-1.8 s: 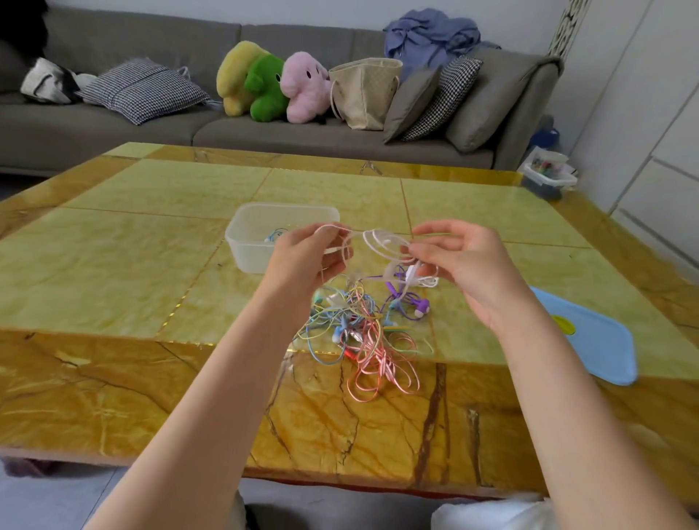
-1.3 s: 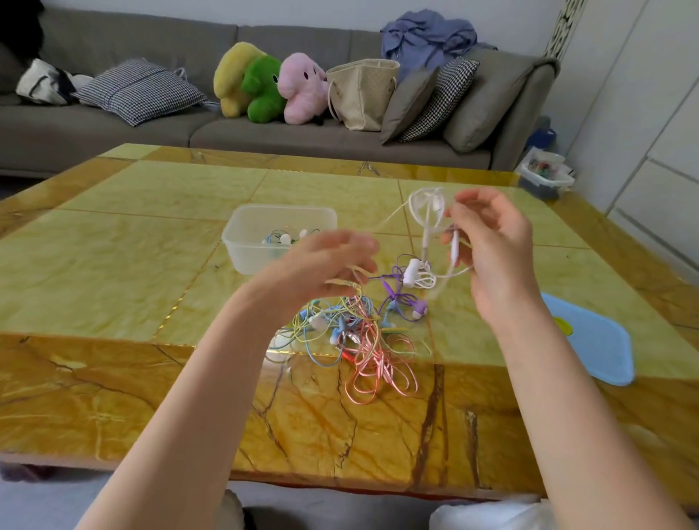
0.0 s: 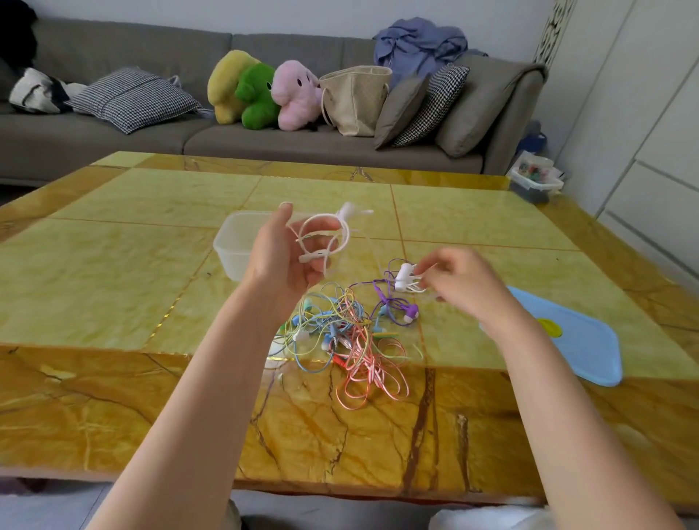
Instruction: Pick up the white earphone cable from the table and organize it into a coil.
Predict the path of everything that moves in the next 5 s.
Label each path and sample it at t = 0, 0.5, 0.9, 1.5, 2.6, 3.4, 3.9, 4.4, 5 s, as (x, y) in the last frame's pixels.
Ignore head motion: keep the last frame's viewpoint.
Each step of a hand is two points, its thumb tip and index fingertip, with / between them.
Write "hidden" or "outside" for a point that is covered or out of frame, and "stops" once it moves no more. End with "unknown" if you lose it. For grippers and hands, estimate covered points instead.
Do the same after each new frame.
white earphone cable: (328, 234) (360, 232) (453, 241) (412, 222) (401, 235) (381, 246) (413, 249) (383, 233) (388, 241)
left hand: (295, 206)/(346, 232) (302, 217)/(348, 238) (388, 280)/(394, 289) (332, 231)/(337, 239) (349, 252)/(354, 250) (372, 242)/(379, 188) (400, 286)/(393, 287) (334, 217)/(339, 240) (328, 241)/(339, 246)
right hand: (426, 273)/(411, 274) (435, 224)/(421, 230) (512, 216)/(499, 219) (534, 212)/(518, 215) (459, 211)/(456, 218) (402, 242)/(396, 245) (428, 223)/(423, 231) (420, 234)/(413, 248) (457, 221)/(469, 243)

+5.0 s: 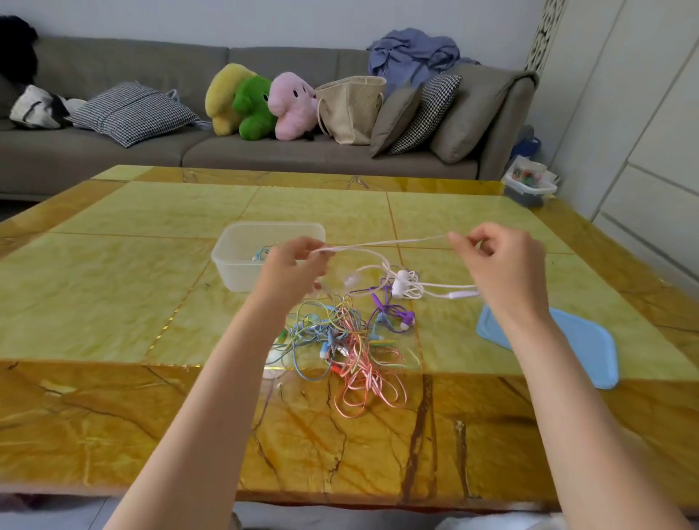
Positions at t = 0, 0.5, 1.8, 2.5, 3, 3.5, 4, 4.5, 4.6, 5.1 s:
white earphone cable: (382, 249) (368, 247) (380, 317) (431, 252) (439, 241) (496, 288) (484, 332) (384, 310) (378, 305) (449, 276)
left hand: (323, 251)/(334, 255) (330, 247)/(345, 265) (352, 249)/(359, 212) (367, 274)/(385, 261) (349, 248)/(344, 274) (291, 234)/(302, 257) (326, 210)/(349, 217) (392, 259)/(410, 276) (391, 266)/(405, 286) (355, 309)/(368, 311)
right hand: (449, 228)/(461, 249) (423, 265)/(454, 230) (452, 290)/(460, 274) (477, 218)/(469, 230) (546, 221)/(532, 231) (571, 228)/(563, 231) (512, 226)/(498, 237) (403, 268)/(377, 232) (396, 272)/(374, 257) (489, 198)/(486, 202)

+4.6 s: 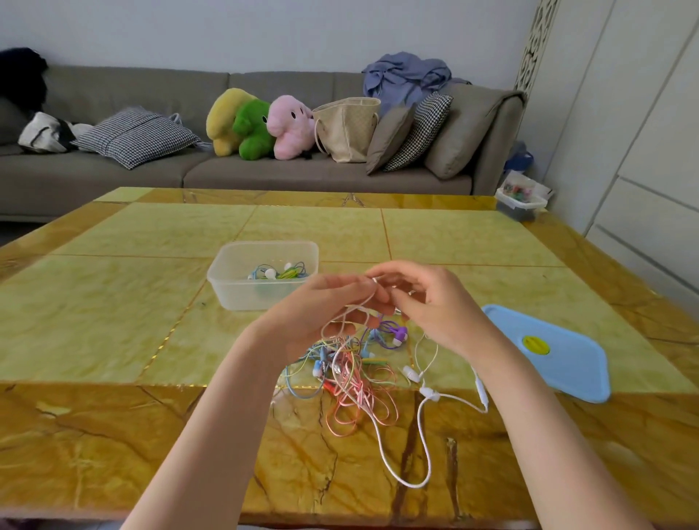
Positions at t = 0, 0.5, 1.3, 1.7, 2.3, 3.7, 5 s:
white earphone cable: (366, 322) (434, 294) (372, 326) (363, 370) (344, 363) (346, 298) (359, 284)
left hand: (378, 285)/(391, 304) (344, 327)/(358, 329) (352, 257)/(352, 295) (369, 263)/(376, 297) (319, 227)/(327, 242) (336, 246)/(355, 238) (361, 246)/(396, 247)
right hand: (384, 290)/(361, 276) (470, 218)/(466, 222) (386, 267)/(382, 270) (370, 270)/(362, 291) (309, 318)/(318, 345) (352, 309)/(342, 334) (362, 321)/(378, 339)

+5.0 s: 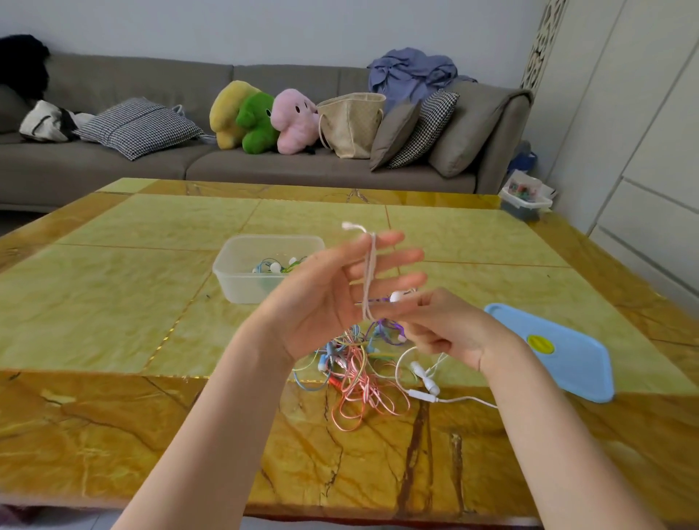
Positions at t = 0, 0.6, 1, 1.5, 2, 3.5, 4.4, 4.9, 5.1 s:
white earphone cable: (369, 279) (362, 283) (351, 268) (371, 336) (353, 267) (366, 309) (351, 297) (369, 332) (373, 324)
left hand: (374, 241)/(408, 242) (363, 264)/(382, 265) (346, 228)/(375, 218) (394, 304)/(414, 316) (347, 237)/(370, 226) (379, 286)/(399, 302) (373, 271)/(394, 286) (389, 299)/(390, 324) (386, 286)/(386, 314)
right hand: (371, 316)/(387, 334) (393, 289)/(378, 309) (365, 320)/(382, 353) (399, 276)/(391, 297) (358, 308)/(357, 331) (425, 264)/(425, 269) (397, 273)/(389, 251) (377, 321)/(371, 311) (378, 311)/(383, 311)

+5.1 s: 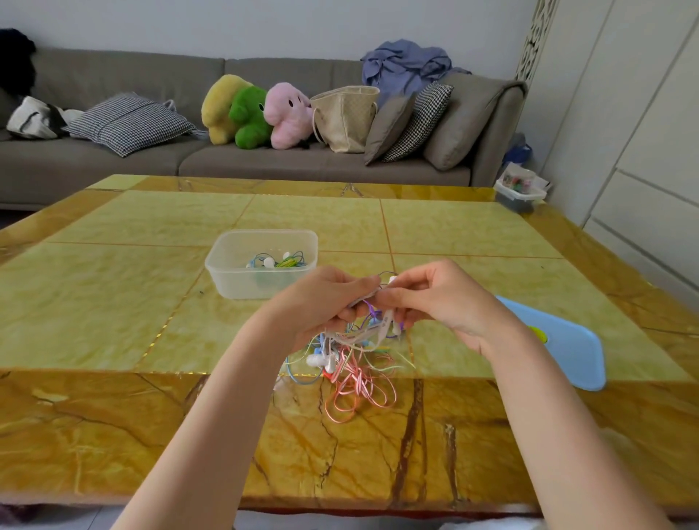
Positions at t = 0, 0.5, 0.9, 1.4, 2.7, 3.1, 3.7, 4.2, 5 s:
white earphone cable: (366, 317) (385, 296) (390, 284) (388, 291) (385, 297) (376, 276) (347, 269) (352, 270) (329, 261)
tightly bundled white earphones: (392, 286) (392, 286) (392, 286) (392, 286) (392, 286) (392, 286) (392, 286) (382, 284) (380, 269)
left hand: (378, 278)/(379, 306) (403, 305)/(407, 329) (401, 290)/(408, 311) (398, 304)/(397, 325) (390, 281)/(393, 309) (377, 266)/(385, 281) (350, 270)/(356, 278) (354, 269)/(361, 280) (332, 265)/(347, 280)
right hand: (370, 303)/(376, 303) (390, 270)/(393, 267) (393, 261)/(395, 259) (381, 281)/(385, 276) (391, 285)/(389, 280) (379, 256)/(375, 254) (396, 289)/(396, 295) (386, 288)/(386, 284) (391, 266)/(390, 263)

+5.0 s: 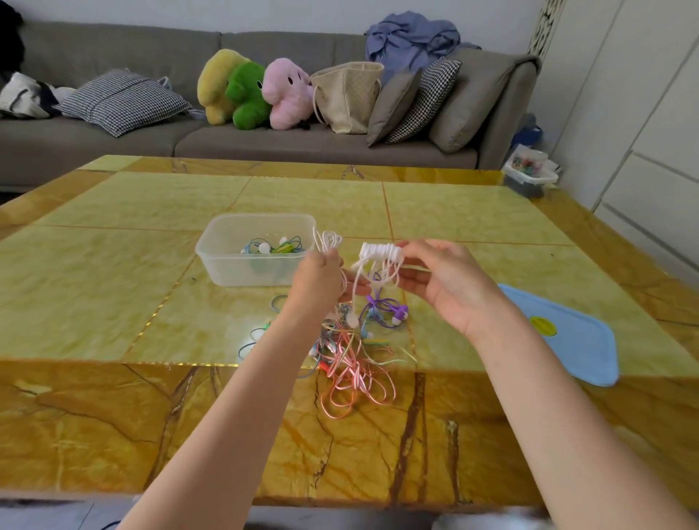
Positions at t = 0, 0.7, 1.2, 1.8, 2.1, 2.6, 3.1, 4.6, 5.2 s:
white earphone cable: (327, 247) (331, 246) (335, 231) (322, 230) (311, 233) (323, 230) (324, 234) (343, 225) (313, 227)
tightly bundled white earphones: (379, 259) (371, 326) (381, 307) (399, 268) (392, 268) (375, 262) (378, 259) (367, 276) (363, 262)
left hand: (330, 251)/(346, 267) (335, 247)/(345, 264) (339, 225)/(351, 239) (328, 224)/(342, 237) (312, 234)/(330, 248) (325, 228)/(340, 248) (327, 231)/(338, 250) (346, 226)/(355, 251) (317, 227)/(333, 245)
right hand: (393, 253)/(392, 250) (401, 291)/(388, 277) (351, 290)/(340, 284) (371, 266)/(375, 261) (382, 261)/(377, 250) (366, 258)/(364, 248) (364, 259)/(370, 248) (368, 254)/(372, 237) (411, 220)/(424, 206)

